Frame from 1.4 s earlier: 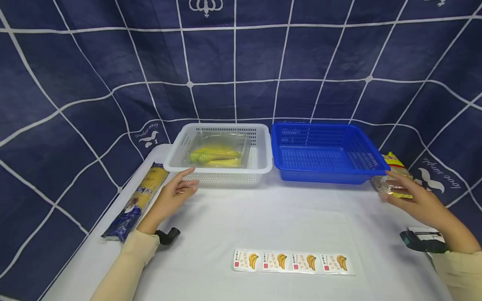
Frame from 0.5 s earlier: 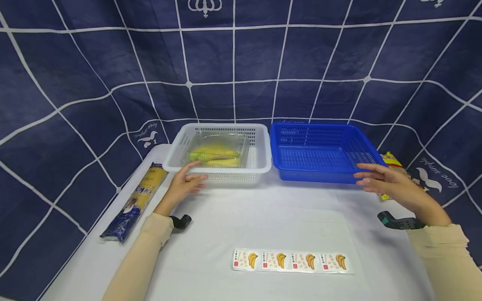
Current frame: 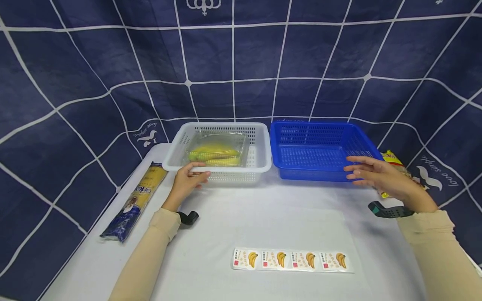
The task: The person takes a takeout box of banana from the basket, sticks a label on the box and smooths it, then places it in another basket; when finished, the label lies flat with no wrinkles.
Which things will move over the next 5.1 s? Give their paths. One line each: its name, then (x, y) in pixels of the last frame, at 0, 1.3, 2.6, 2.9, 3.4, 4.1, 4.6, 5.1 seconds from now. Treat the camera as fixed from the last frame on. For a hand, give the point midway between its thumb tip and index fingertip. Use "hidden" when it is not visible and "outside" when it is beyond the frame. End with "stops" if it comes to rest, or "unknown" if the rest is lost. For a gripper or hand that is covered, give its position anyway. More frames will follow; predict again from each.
right hand: (353, 167) (315, 150) (272, 142) (264, 141) (251, 137) (241, 137) (238, 141) (235, 140)

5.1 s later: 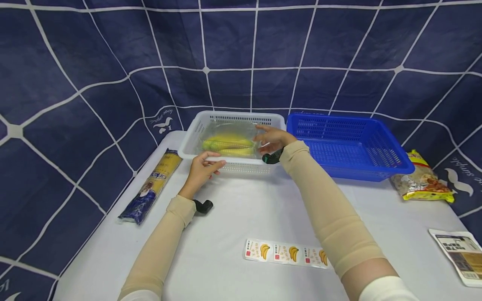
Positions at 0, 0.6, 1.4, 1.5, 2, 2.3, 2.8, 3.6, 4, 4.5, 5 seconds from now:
clear plastic box of bananas: (230, 140) (229, 140) (231, 134) (234, 132) (242, 126) (250, 126) (265, 139) (295, 168) (310, 184) (318, 198) (313, 201)
right hand: (251, 132) (247, 128) (256, 122) (260, 119) (272, 114) (284, 116) (300, 128) (333, 161) (349, 177) (355, 193) (344, 194)

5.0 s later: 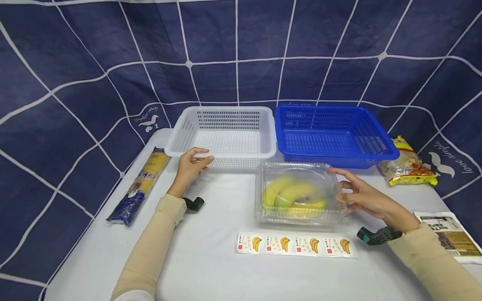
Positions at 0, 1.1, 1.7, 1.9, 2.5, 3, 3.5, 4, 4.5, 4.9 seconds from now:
strip of banana labels: (296, 245) (296, 245) (296, 245) (296, 245) (296, 245) (296, 245) (266, 244) (264, 244) (263, 244) (330, 244)
left hand: (206, 154) (204, 153) (216, 187) (221, 212) (228, 244) (229, 248) (229, 248) (234, 248) (244, 248) (248, 249)
right hand: (332, 184) (333, 177) (340, 181) (329, 195) (296, 238) (278, 248) (265, 246) (262, 248) (256, 248) (258, 251)

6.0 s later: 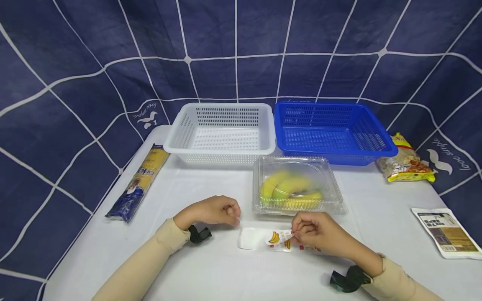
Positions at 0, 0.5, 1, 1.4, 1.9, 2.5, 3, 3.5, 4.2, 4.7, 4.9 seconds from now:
banana label sticker: (280, 238) (286, 220) (294, 201) (307, 188) (305, 173) (297, 169) (295, 173) stops
left hand: (234, 225) (244, 184) (250, 168) (255, 166) stops
right hand: (296, 239) (302, 220) (303, 198) (308, 191) (305, 180) (299, 162) (298, 167) (296, 170) (291, 177) (291, 176) (294, 173)

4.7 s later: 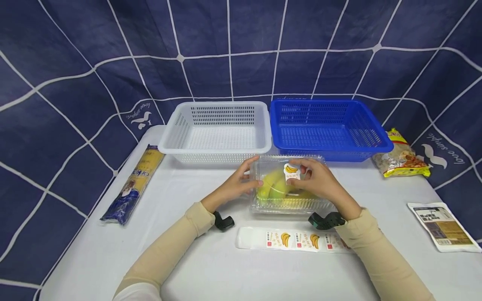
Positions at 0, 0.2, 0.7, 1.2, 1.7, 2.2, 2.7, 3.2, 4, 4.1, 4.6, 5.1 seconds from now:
clear plastic box of bananas: (292, 184) (292, 184) (292, 184) (293, 186) (293, 188) (292, 189) (289, 190) (291, 192) (298, 176) (298, 170) (300, 142) (308, 129)
banana label sticker: (292, 174) (293, 174) (293, 174) (292, 175) (292, 176) (291, 177) (289, 179) (291, 181) (296, 161) (296, 155) (297, 128) (306, 113)
left hand: (258, 169) (259, 171) (261, 173) (261, 174) (259, 177) (258, 177) (255, 180) (255, 182) (254, 164) (254, 157) (254, 130) (267, 113)
right hand: (288, 174) (291, 172) (315, 161) (352, 149) (386, 144) (397, 144) (388, 145) stops

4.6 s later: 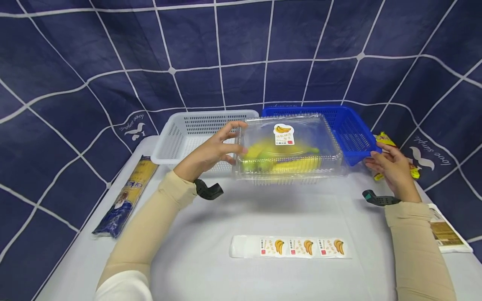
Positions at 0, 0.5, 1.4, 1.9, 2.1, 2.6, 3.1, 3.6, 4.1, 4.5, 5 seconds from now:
clear plastic box of bananas: (288, 148) (296, 135) (307, 120) (309, 125) (308, 127) (309, 132) (311, 133) (314, 133) stops
banana label sticker: (284, 135) (293, 120) (307, 107) (309, 113) (309, 116) (312, 122) (314, 123) stops
left hand: (244, 137) (255, 121) (277, 105) (283, 110) (284, 112) (292, 115) (293, 117) (291, 116) (292, 121) (292, 120) (293, 128)

